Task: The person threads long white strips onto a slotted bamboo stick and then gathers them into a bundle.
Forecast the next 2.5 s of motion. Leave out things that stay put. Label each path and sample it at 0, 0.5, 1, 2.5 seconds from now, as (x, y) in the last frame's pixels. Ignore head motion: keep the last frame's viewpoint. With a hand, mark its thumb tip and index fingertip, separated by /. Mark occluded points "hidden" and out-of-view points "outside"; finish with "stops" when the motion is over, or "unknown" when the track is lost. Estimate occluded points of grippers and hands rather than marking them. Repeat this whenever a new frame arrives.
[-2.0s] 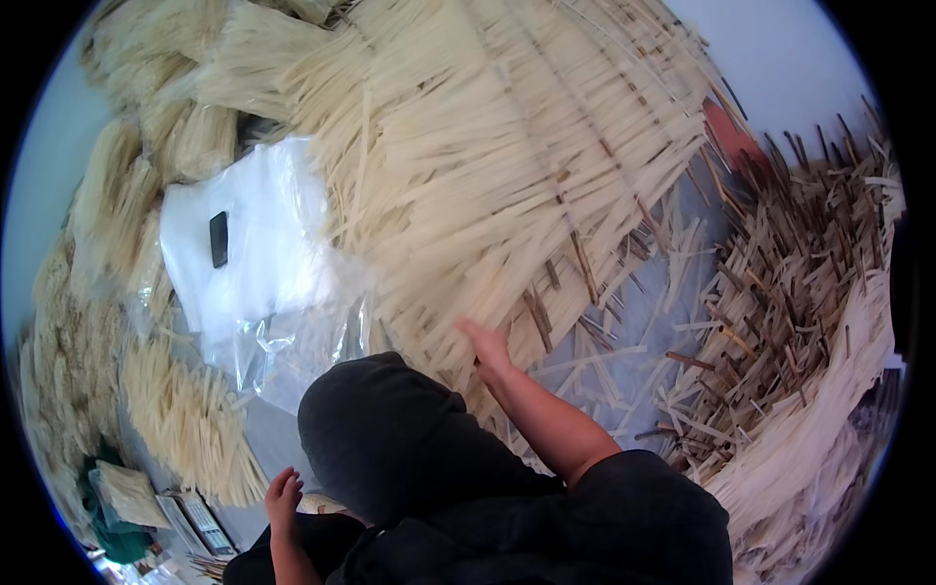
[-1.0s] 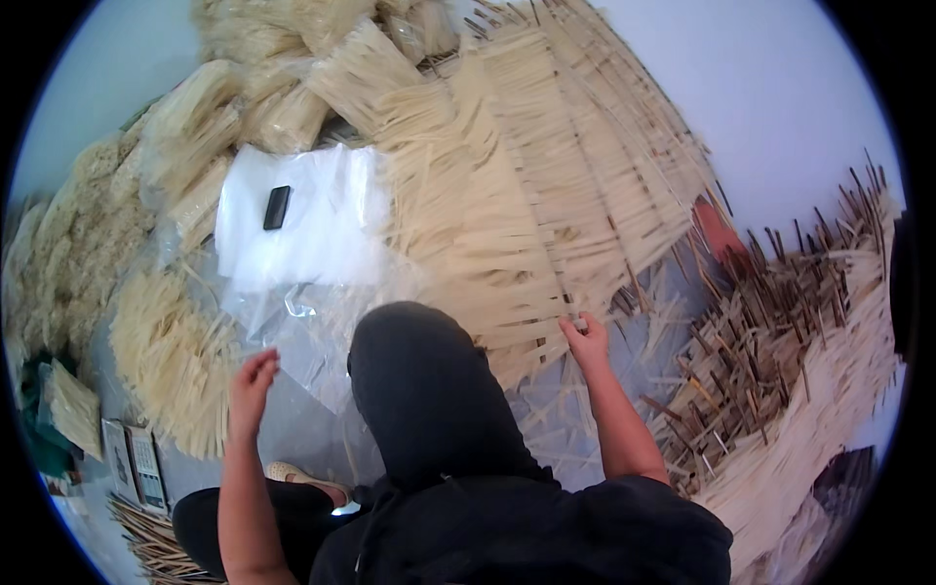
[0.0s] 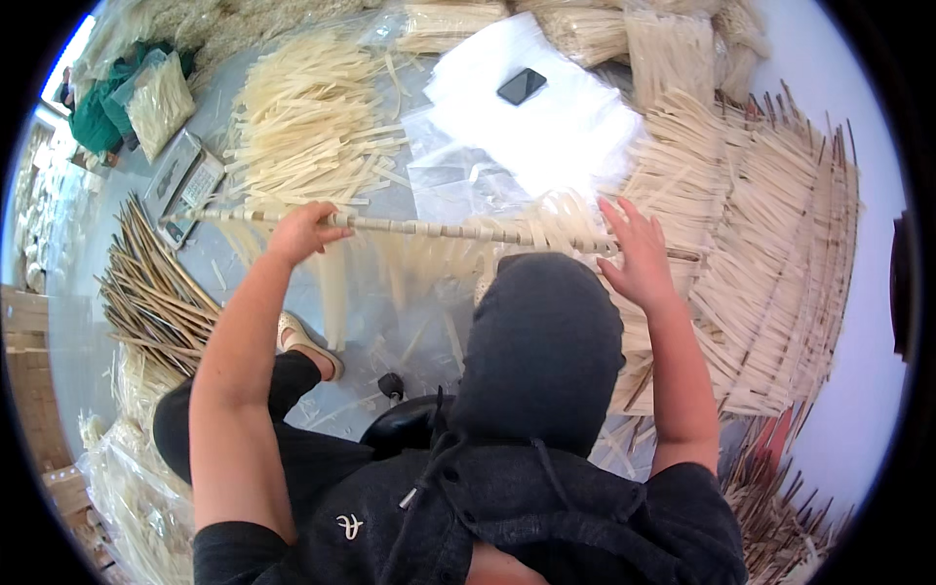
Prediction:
bamboo stick: (431, 230) (396, 227) (365, 262) (386, 211)
bunch of long white strips: (424, 259) (400, 252) (350, 255) (382, 277)
left hand: (347, 230)/(333, 215) (364, 237)/(355, 217) (171, 289)/(190, 282) (260, 248)/(261, 258)
right hand: (614, 251)/(617, 204) (637, 206)/(620, 208) (656, 216)/(640, 222) (503, 188)/(495, 194)

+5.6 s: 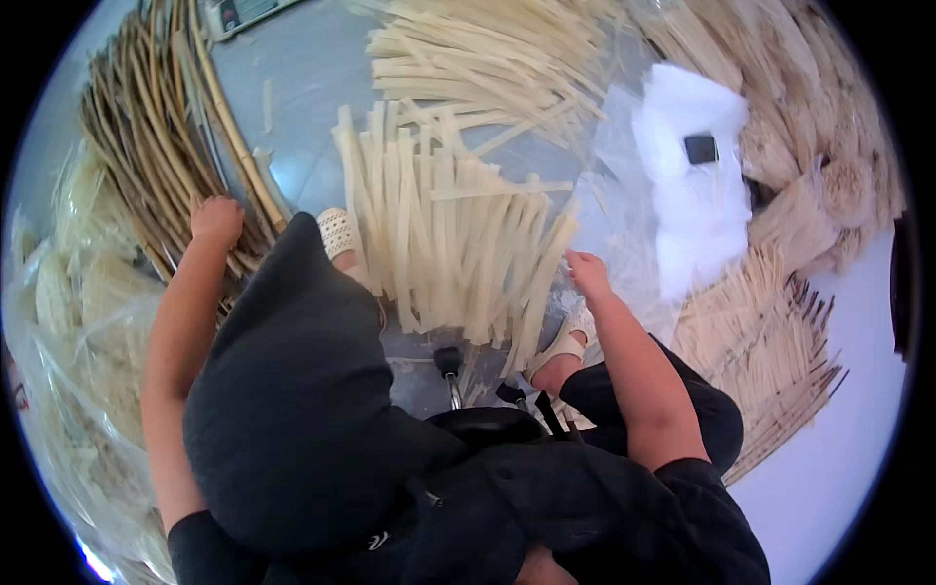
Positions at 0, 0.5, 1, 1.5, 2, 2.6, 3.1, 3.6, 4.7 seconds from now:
bunch of long white strips: (450, 234) (447, 233) (477, 198) (474, 29) hidden hidden hidden hidden hidden
single white strip: hidden hidden hidden (436, 165) (499, 147) (485, 118) (470, 87) hidden hidden
left hand: (253, 196)/(249, 193) (412, 196)/(407, 199) (476, 221)/(486, 188) (473, 37)/(460, 50) (416, 78)/(428, 81) (354, 167)/(366, 161) (367, 199)/(376, 193) (346, 214)/(351, 205) (632, 359)/(628, 338)
right hand: (571, 256)/(571, 258) (488, 219)/(500, 230) (465, 202)/(484, 165) (497, 30)/outside (451, 196)/(454, 186) outside (491, 119)/(491, 114) (488, 229)/(482, 226) (614, 423)/(614, 424)

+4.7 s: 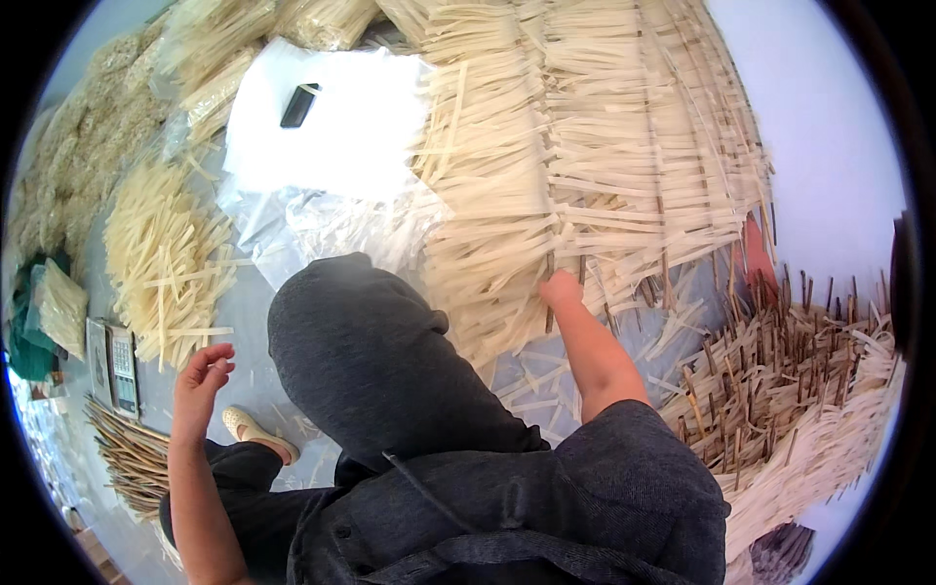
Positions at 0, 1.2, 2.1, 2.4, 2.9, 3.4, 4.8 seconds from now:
bamboo stick: (546, 161) (536, 155) (242, 328) (224, 355) (215, 330) (226, 344) (191, 358)
bunch of long white strips: (490, 183) (482, 185) (269, 342) (254, 345) (237, 336) (251, 349) (232, 359)
left hand: (221, 363)/(226, 350) (181, 366)/(187, 346) (200, 372)/(193, 385) (193, 384)/(186, 389) (200, 356)/(192, 355) (160, 468)/(164, 458) (147, 426)/(155, 410)
right hand: (544, 284)/(555, 281) (586, 306)/(594, 314) (346, 247)/(327, 219) (368, 223)/(368, 225) (340, 184)/(317, 214) (361, 154)/(348, 180) (247, 230)/(232, 279)

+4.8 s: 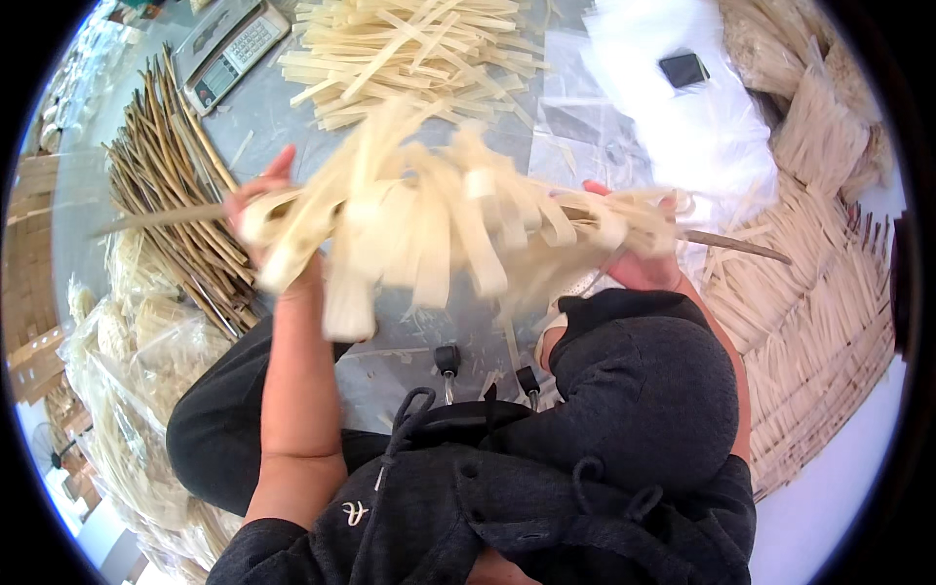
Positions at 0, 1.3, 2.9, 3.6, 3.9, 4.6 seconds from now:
bamboo stick: (446, 205) (526, 211) (625, 201) (737, 192) (236, 33) hidden
bunch of long white strips: (446, 219) (412, 217) (448, 208) (417, 229) stops
left hand: (239, 201)/(275, 188) (539, 218)/(530, 212) (560, 200)/(555, 191) (564, 185)/(568, 131) (238, 133)/(235, 128) (210, 269)/(186, 274)
right hand: (669, 190)/(580, 181) (625, 265)/(620, 249) (632, 189)/(606, 185) unknown

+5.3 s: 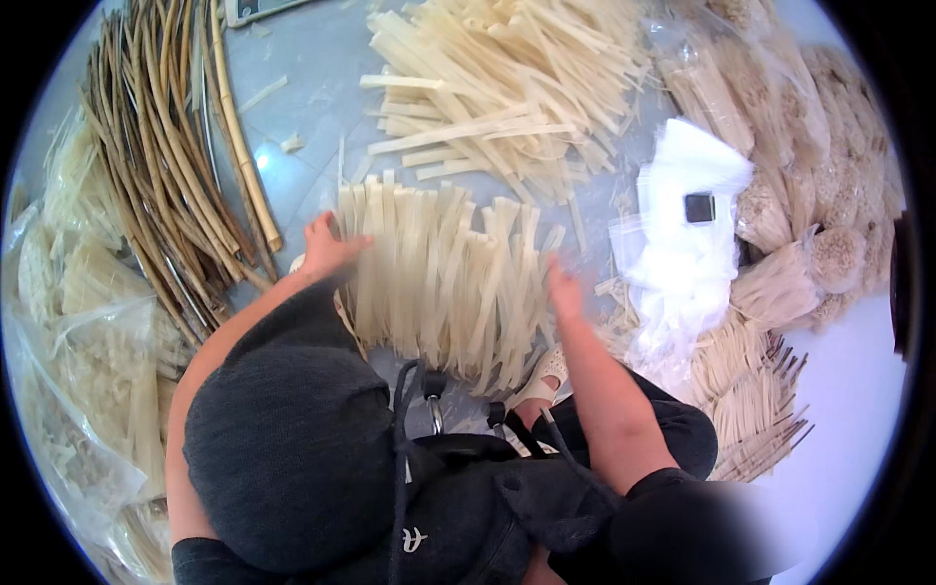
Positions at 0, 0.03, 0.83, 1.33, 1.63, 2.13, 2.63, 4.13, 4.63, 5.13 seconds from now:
bunch of long white strips: (446, 281) (440, 283) (579, 43) outside hidden hidden hidden hidden hidden hidden
bamboo stick draped with white strips: hidden hidden hidden hidden hidden hidden hidden (660, 471) (693, 468) (713, 495)
loose pile of white strips: (505, 91) (505, 91) (505, 91) (505, 91) (506, 49) (541, 3) outside stops
left hand: (371, 241)/(329, 216) (376, 243)/(335, 218) (585, 11)/(584, 34) (493, 34)/(495, 48) (365, 146)/(373, 143) (370, 197)/(361, 124) (359, 182)/(366, 122) (507, 338)/(510, 312) (571, 388)/(575, 368) (730, 419)/(735, 405)
right hand: (509, 262)/(530, 257) (499, 276)/(519, 272) (591, 28)/(583, 4) (537, 51)/(534, 19) (476, 138)/(454, 103) (537, 6)/outside (369, 258)/(345, 245) (584, 496)/(588, 505) (641, 484)/(633, 487) (657, 537)/(648, 538)

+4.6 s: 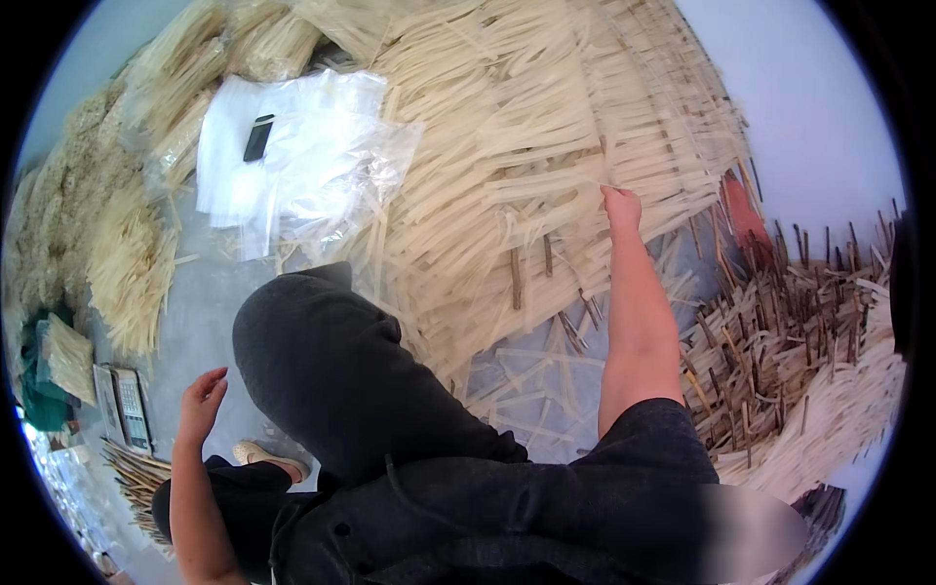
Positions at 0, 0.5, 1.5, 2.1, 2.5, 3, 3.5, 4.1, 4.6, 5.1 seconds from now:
bamboo stick draped with white strips: (589, 95) (491, 94) (68, 352) (91, 383) (86, 404) (69, 409) (66, 375) (76, 362) (75, 369) (81, 384)
few tangled white strips: hidden hidden (141, 368) (65, 369) hidden hidden (158, 564) (117, 469) (182, 529) hidden
left hand: (222, 384)/(223, 372) (168, 274)/(173, 257) (148, 383)/(152, 374) unknown
right hand: (604, 187)/(605, 200) (590, 218)/(599, 234) (115, 349)/(136, 348) (146, 371)/(154, 372) (144, 386)/(152, 387) (145, 385)/(152, 386) (141, 357)/(147, 359) (141, 348)/(146, 349) (149, 347)/(154, 348) (164, 338)/(170, 337)

